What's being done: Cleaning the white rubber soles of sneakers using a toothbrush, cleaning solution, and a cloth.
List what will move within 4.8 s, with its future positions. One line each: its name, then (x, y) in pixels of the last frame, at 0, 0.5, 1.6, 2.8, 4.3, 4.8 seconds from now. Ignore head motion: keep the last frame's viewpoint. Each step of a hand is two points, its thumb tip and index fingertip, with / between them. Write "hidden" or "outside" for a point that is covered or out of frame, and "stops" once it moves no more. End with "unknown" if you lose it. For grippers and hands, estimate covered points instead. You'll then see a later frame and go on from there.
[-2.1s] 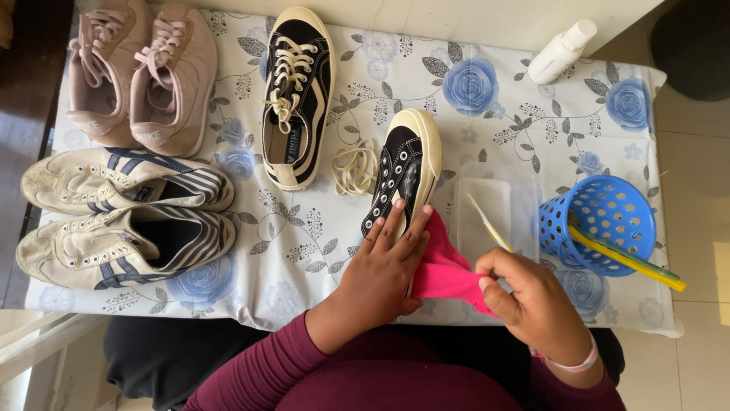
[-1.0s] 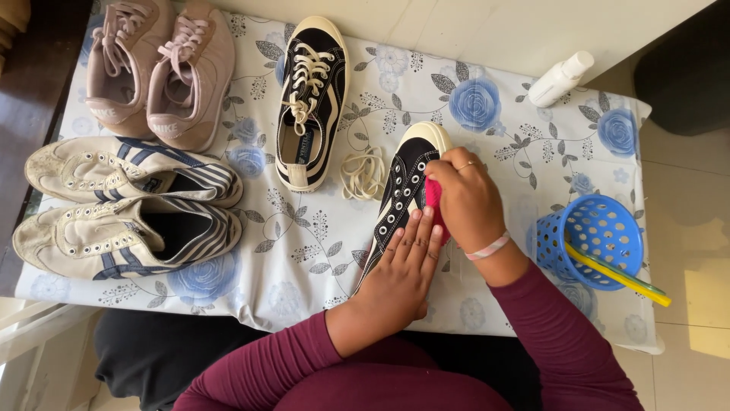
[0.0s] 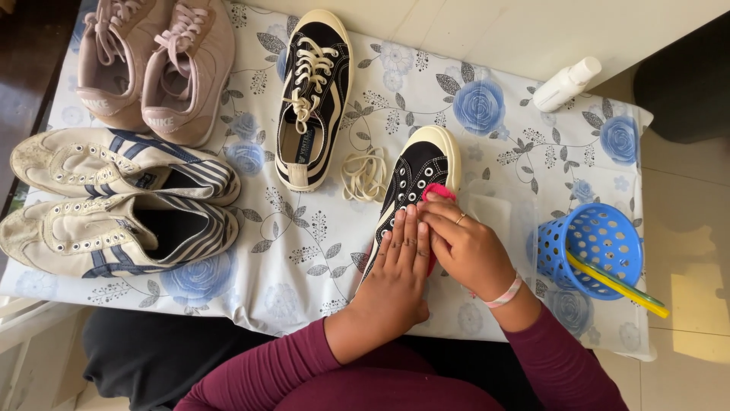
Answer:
pink cloth: (437, 203) (435, 218) (437, 233) (437, 223) (435, 268) (432, 258)
left hand: (421, 305)/(426, 227) (424, 305)/(427, 227) (439, 318)/(427, 225) (441, 316)/(423, 224) (446, 285)/(427, 228) (435, 274)/(431, 249)
right hand: (432, 225)/(418, 212) (438, 216)/(427, 204) (440, 233)/(430, 224) (435, 215)/(426, 195) (466, 272)/(442, 255) (433, 274)/(430, 245)

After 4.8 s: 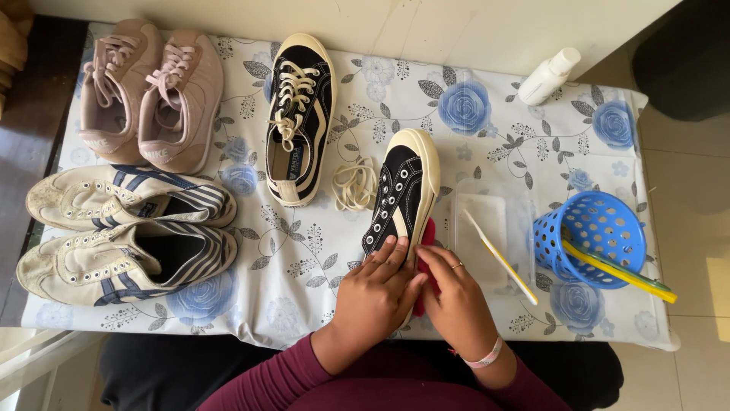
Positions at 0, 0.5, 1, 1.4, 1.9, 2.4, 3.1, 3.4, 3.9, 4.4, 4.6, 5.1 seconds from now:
unlaced black sneaker with cream sole: (399, 211) (403, 211) (407, 200) (415, 199) (418, 198) (426, 195) (422, 195) stops
white and yellow toothbrush: (500, 257) (500, 257) (500, 257) (500, 257) (500, 255) (501, 254) (515, 254) (502, 256) (483, 264) (480, 260) (483, 257) (484, 256)
left hand: (422, 276)/(417, 251) (426, 293)/(398, 232) (442, 277)/(415, 217) (458, 298)/(458, 238) (445, 327)/(473, 278) (454, 321)/(480, 278) (455, 315)/(478, 277) (452, 312)/(478, 277) stops
right hand: (424, 276)/(418, 247) (408, 288)/(415, 242) (417, 270)/(419, 224) (459, 276)/(464, 241) (523, 278)/(523, 254) (540, 276)/(532, 255) (551, 284)/(548, 259) (531, 296)/(536, 260) (514, 306)/(514, 262) (503, 303)/(510, 261) (512, 302)/(514, 261) (507, 309)/(513, 266)

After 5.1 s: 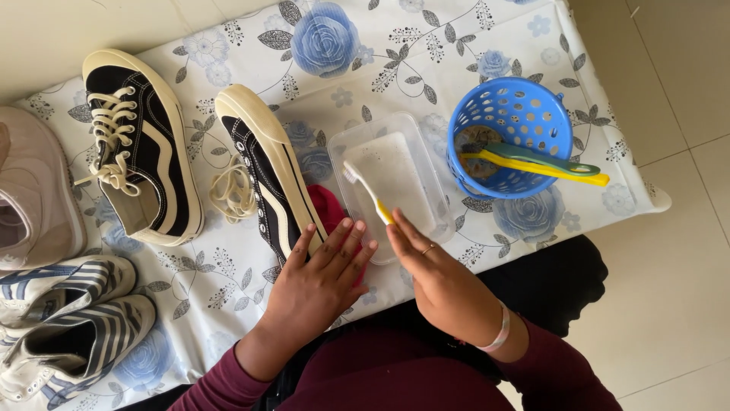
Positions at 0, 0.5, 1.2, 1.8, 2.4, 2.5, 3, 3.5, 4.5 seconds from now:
unlaced black sneaker with cream sole: (273, 179) (273, 179) (269, 177) (245, 206) (213, 225) (206, 228) (200, 228) (200, 223) (217, 215)
white and yellow toothbrush: (384, 212) (385, 213) (387, 202) (347, 246) (349, 244) (354, 239) (338, 227) (338, 236) (326, 214)
left hand: (366, 285)/(375, 242) (366, 283)/(374, 240) (373, 291)/(371, 240) (288, 288)/(234, 216) (222, 309)/(209, 225) (214, 313)/(206, 225) (213, 314)/(210, 224) (224, 312)/(218, 220) (264, 293)/(225, 212)
right hand: (415, 267)/(389, 225) (419, 267)/(380, 231) (423, 241)/(407, 195) (382, 271)/(381, 220) (380, 257)/(353, 228) (386, 251)/(359, 223) (376, 224)/(331, 221) (384, 223)/(325, 240) (359, 214)/(312, 215)

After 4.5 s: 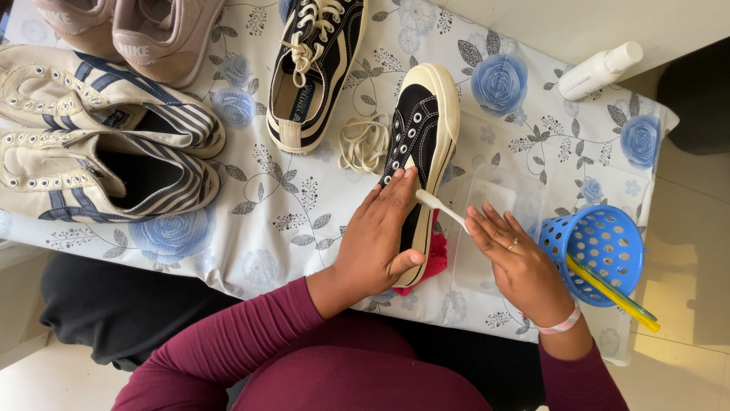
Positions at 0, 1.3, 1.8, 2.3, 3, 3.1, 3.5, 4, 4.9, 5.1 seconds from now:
unlaced black sneaker with cream sole: (419, 174) (423, 179) (425, 179) (424, 180) (433, 182) (430, 180) (428, 184) (426, 182) (420, 178) (423, 176)
white and yellow toothbrush: (471, 227) (481, 239) (486, 236) (484, 237) (483, 259) (474, 268) (468, 271) (486, 249) (464, 268) (476, 251)
left hand: (427, 265)/(410, 172) (425, 272)/(411, 175) (433, 275)/(415, 176) (425, 279)/(414, 177) (430, 314)/(425, 196) (427, 312)/(422, 196) (419, 320)/(415, 198) (415, 318)/(403, 195) (406, 318)/(415, 204) (406, 317)/(415, 204)
right hand: (490, 243)/(461, 220) (504, 259)/(472, 232) (507, 257)/(476, 227) (505, 256)/(476, 228) (501, 275)/(472, 250) (493, 282)/(463, 260) (489, 286)/(458, 259) (513, 273)/(484, 239) (488, 280)/(455, 259) (496, 268)/(468, 242)

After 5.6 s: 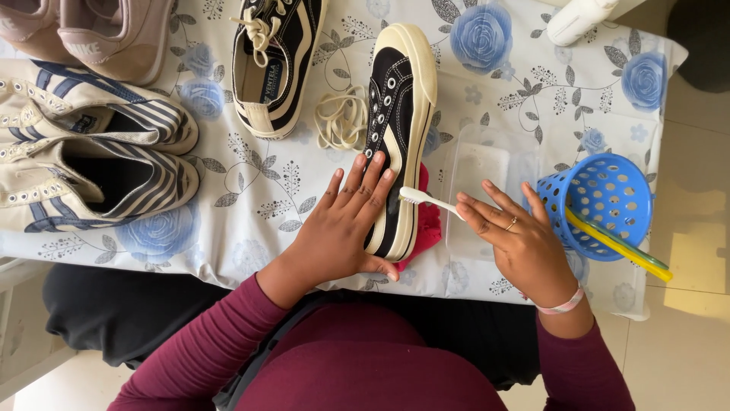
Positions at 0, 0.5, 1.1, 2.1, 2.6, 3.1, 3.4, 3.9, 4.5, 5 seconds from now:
white and yellow toothbrush: (465, 215) (459, 213) (459, 215) (458, 228) (460, 237) (457, 230) (453, 244) (459, 235) (454, 238) (452, 235)
left hand: (397, 290)/(392, 171) (397, 290)/(390, 170) (406, 285)/(381, 169) stops
right hand: (491, 229)/(456, 206) (485, 231)/(451, 206) (503, 222)/(453, 211) (517, 236)/(452, 225) (516, 248)/(454, 233) (500, 238)/(450, 226) (508, 254)/(446, 241) (506, 242)/(452, 233) (505, 248)/(445, 237) (490, 241)/(442, 234)

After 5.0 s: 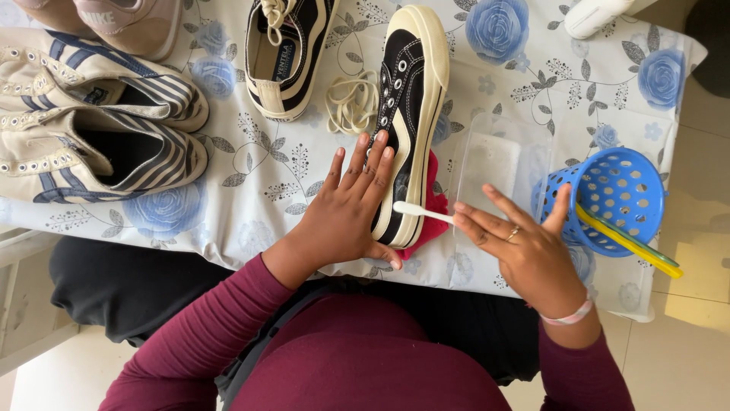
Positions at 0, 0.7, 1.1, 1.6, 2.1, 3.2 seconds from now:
white and yellow toothbrush: (461, 221) (458, 197) (458, 195) (434, 188) (432, 186) (452, 178)
left hand: (408, 274)/(391, 152) (399, 280)/(391, 153) (390, 283)/(383, 154) (386, 283)/(382, 155) (388, 282)/(383, 153) (394, 279)/(385, 153)
right hand: (498, 230)/(451, 219) (465, 203)/(439, 196) (455, 193)/(431, 205) (449, 160)/(407, 206) (445, 160)/(407, 203) (488, 127)/(427, 190)

